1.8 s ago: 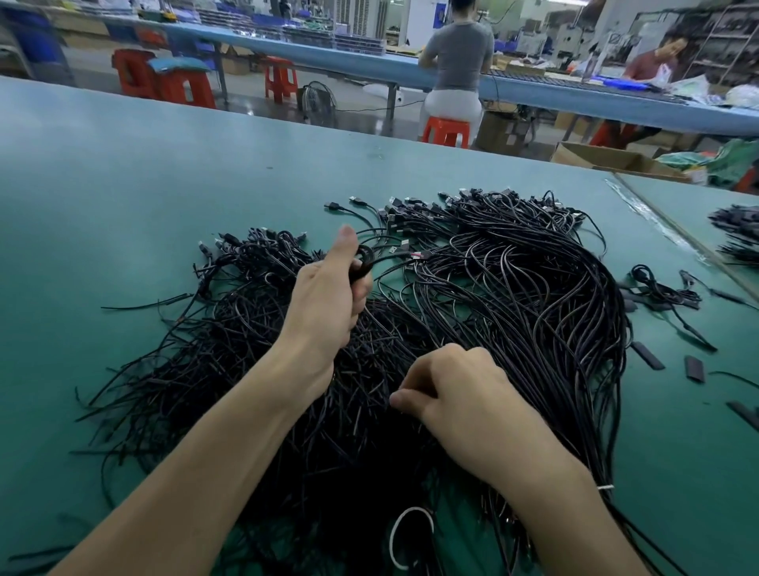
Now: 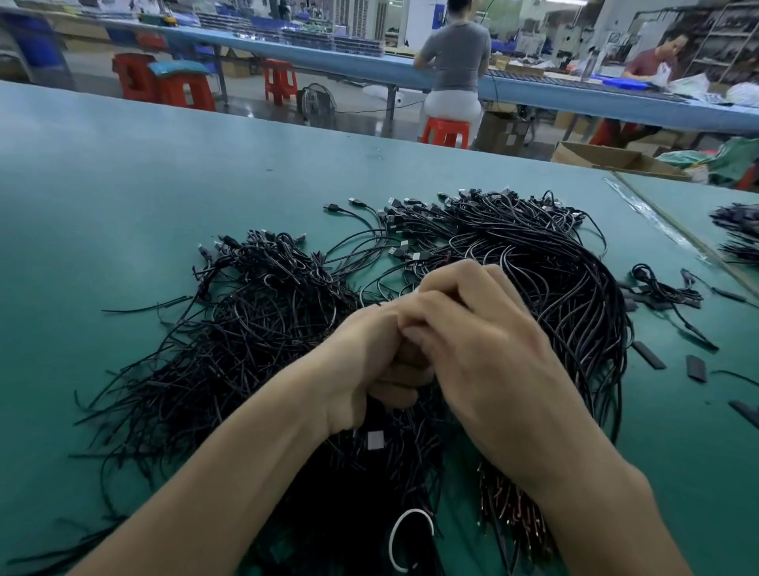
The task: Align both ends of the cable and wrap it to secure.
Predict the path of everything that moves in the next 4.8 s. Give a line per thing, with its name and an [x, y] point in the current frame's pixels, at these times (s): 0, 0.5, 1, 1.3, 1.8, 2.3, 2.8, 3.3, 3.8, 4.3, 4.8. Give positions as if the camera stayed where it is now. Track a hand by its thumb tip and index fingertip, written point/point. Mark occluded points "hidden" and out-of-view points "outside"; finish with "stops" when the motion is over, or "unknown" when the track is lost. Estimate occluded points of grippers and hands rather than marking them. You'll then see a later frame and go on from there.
black USB cable: [397, 368] [430, 352] [415, 362] [430, 316] [400, 309] [434, 300] [435, 303] [419, 294] [438, 310] [427, 285] [272, 251]
left hand: [424, 323]/[427, 359] [459, 381]/[477, 356] [458, 373]/[461, 355] [428, 249]/[455, 282] [431, 260]/[419, 298] [455, 308]/[427, 297] [410, 264]/[415, 256] [451, 307]/[437, 319] [451, 286]/[457, 294] [417, 305]/[412, 330] [290, 240]/[270, 253]
right hand: [416, 327]/[407, 329] [425, 340]/[401, 313] [433, 321]/[427, 326] [453, 292]/[446, 301] [409, 297]/[393, 310] [447, 287]/[439, 308] [443, 299]/[434, 310] [443, 294]/[436, 305] [439, 298]/[429, 308] [449, 302]/[444, 303] [494, 332]/[500, 316]

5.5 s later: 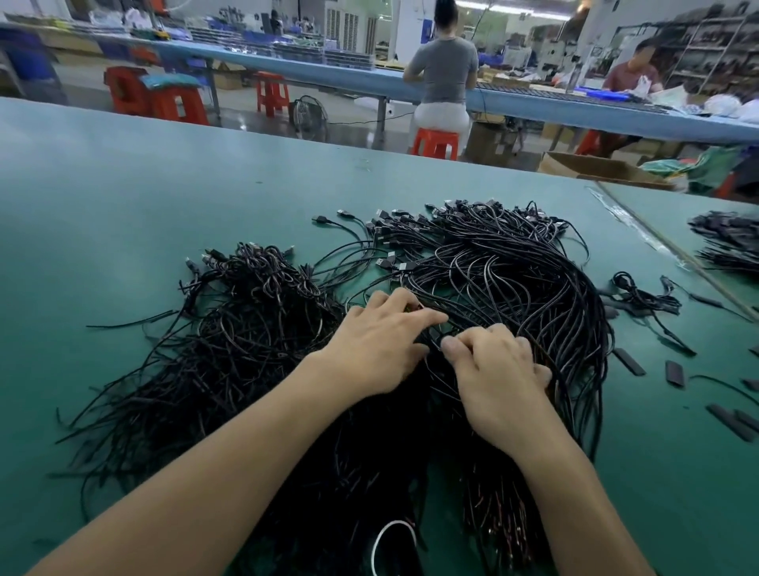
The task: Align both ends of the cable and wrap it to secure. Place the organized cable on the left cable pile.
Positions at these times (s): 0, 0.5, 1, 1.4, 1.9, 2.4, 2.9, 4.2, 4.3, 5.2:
black USB cable: [436, 336] [423, 288] [388, 314] [414, 356] [398, 270] [384, 327] [397, 349] [336, 308] [338, 302] [397, 347]
left hand: [429, 340]/[448, 307] [392, 263]/[364, 293] [398, 284]/[356, 334] [432, 353]/[401, 349] [355, 255]/[311, 305] [412, 256]/[377, 333] [417, 279]/[431, 361] [334, 222]/[352, 243] [319, 224]/[370, 232] [431, 301]/[390, 358]
right hand: [447, 334]/[443, 354] [470, 302]/[476, 342] [484, 353]/[491, 326] [390, 377]/[392, 313] [497, 321]/[487, 345] [424, 334]/[417, 366] [400, 334]/[402, 359] [391, 336]/[383, 358] [376, 354]/[368, 369] [413, 322]/[424, 339]

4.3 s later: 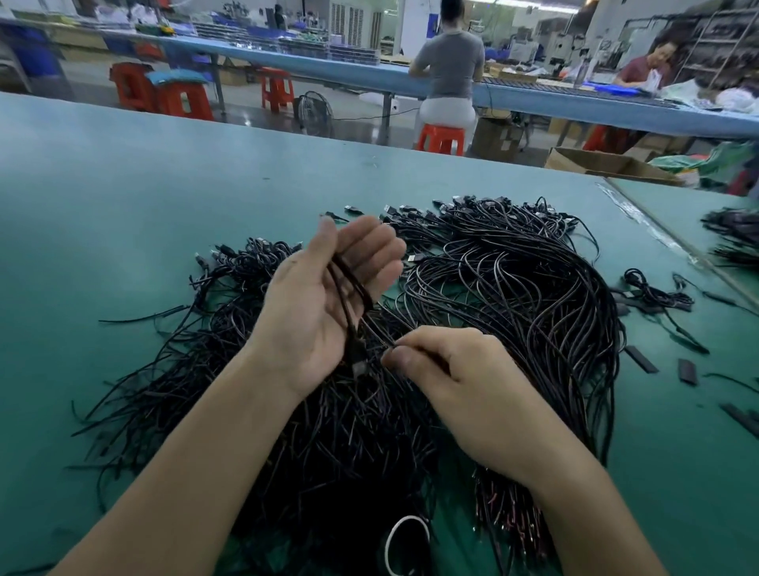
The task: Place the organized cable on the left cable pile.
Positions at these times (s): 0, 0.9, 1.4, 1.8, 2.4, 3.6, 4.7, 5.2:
black USB cable: [353, 297] [414, 343] [407, 348] [359, 277] [363, 274] [402, 292] [405, 349] [414, 354]
left hand: [334, 218]/[386, 227] [448, 296]/[407, 354] [429, 281]/[439, 362] [368, 244]/[352, 304] [363, 233]/[360, 301] [389, 237]/[440, 273] [436, 306]/[421, 351] [431, 297]/[419, 365]
right hand: [391, 350]/[383, 365] [429, 318]/[442, 335] [429, 306]/[430, 312] [344, 408]/[373, 411] [370, 389]/[385, 397] [408, 317]/[425, 297] [415, 345]/[412, 325] [420, 360]/[415, 320]

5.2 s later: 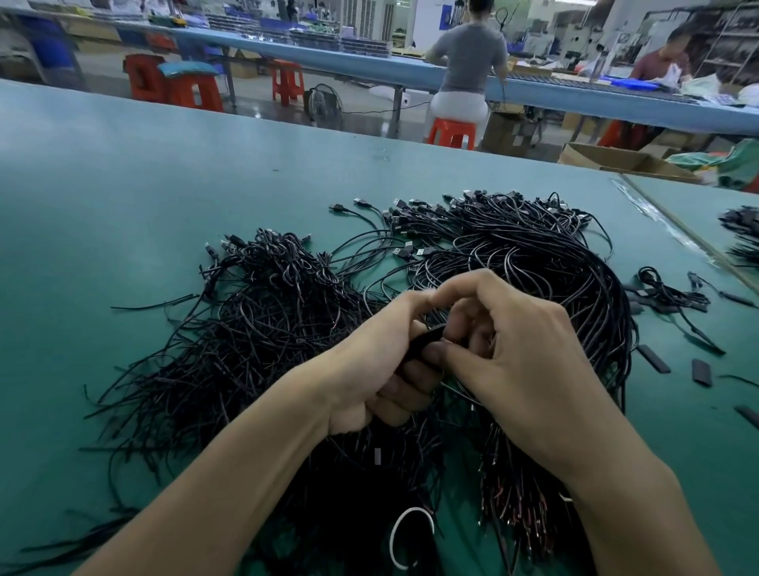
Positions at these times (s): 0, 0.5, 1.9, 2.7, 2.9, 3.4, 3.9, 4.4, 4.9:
black USB cable: [421, 344] [432, 352] [427, 311] [440, 308] [443, 260] [449, 302] [439, 297] [457, 297] [466, 271]
left hand: [440, 288]/[426, 356] [438, 258]/[434, 374] [435, 276]/[439, 304] [446, 265]/[476, 292] [444, 260]/[473, 254] [486, 287]/[502, 259] [441, 297]/[432, 289] [470, 299]/[481, 302] [413, 265]/[466, 297]
right hand: [427, 351]/[423, 310] [428, 367]/[423, 341] [447, 313]/[447, 314] [452, 290]/[439, 296] [448, 276]/[436, 297] [453, 288]/[433, 301] [449, 292]/[443, 309] [466, 287]/[460, 304] [462, 282]/[451, 285]

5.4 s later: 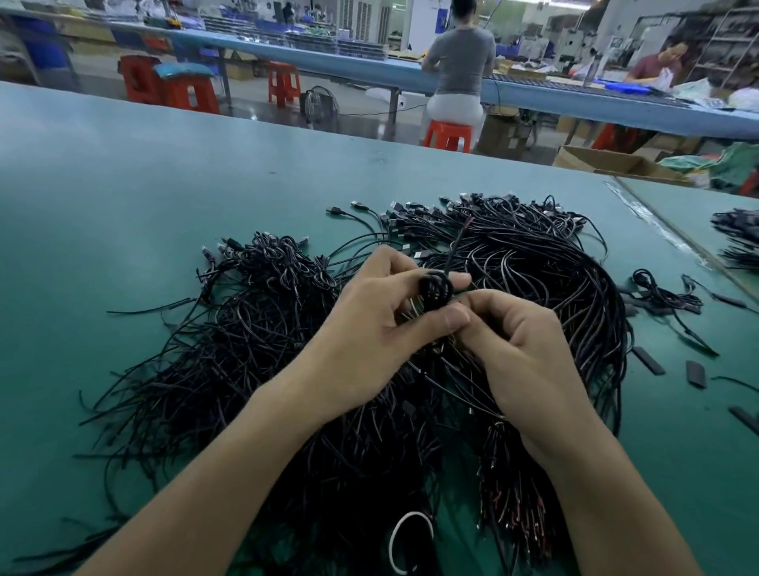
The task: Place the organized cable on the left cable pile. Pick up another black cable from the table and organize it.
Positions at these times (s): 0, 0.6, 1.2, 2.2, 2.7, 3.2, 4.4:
black USB cable: [435, 291] [455, 329] [287, 246] hidden hidden hidden hidden
black USB cable: hidden hidden hidden [464, 272] [408, 253] [412, 329] [369, 307]
left hand: [467, 310]/[474, 273] [450, 304]/[474, 286] [308, 260]/[309, 245] [421, 257]/[413, 267] [397, 251]/[364, 302] [423, 327]/[380, 344] [360, 201]/[410, 204]
right hand: [446, 305]/[432, 319] [455, 306]/[442, 320] [445, 356]/[447, 359] [509, 277]/[523, 320] [514, 330]/[502, 295] [416, 318]/[426, 330] [398, 333]/[388, 341]

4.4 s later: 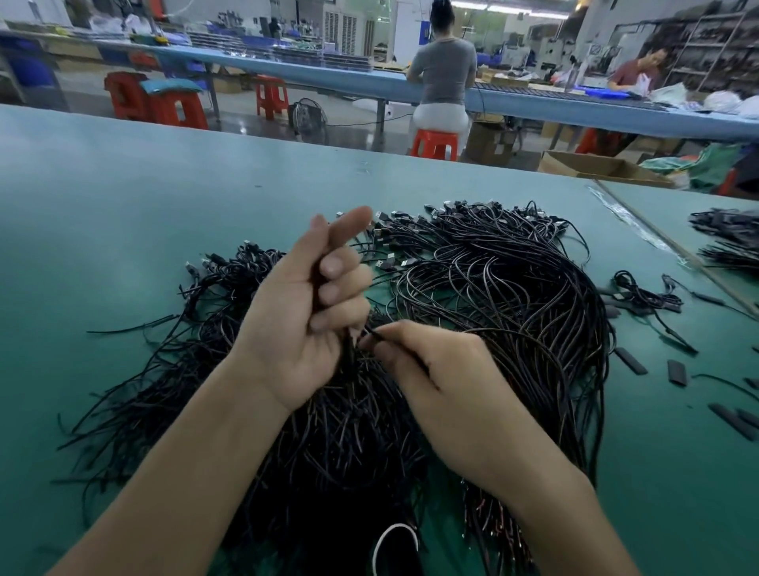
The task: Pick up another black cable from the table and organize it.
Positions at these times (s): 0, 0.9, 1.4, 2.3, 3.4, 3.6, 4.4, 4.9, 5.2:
black USB cable: [344, 321] [341, 309] [387, 344] [407, 353] [392, 327] [341, 284] [352, 262] [343, 274] [380, 313]
left hand: [331, 217]/[378, 220] [344, 215]/[362, 247] [428, 292]/[382, 374] [422, 306]/[418, 382] [397, 278]/[398, 361] [337, 244]/[346, 317] [337, 237]/[353, 300] [326, 236]/[345, 311] [395, 276]/[390, 350]
right hand: [374, 345]/[365, 353] [370, 337]/[373, 374] [408, 326]/[419, 343] [412, 343]/[421, 353] [416, 317]/[431, 341] [366, 385]/[387, 400] [342, 427]/[373, 433] [383, 393]/[395, 409] [443, 310]/[448, 334]

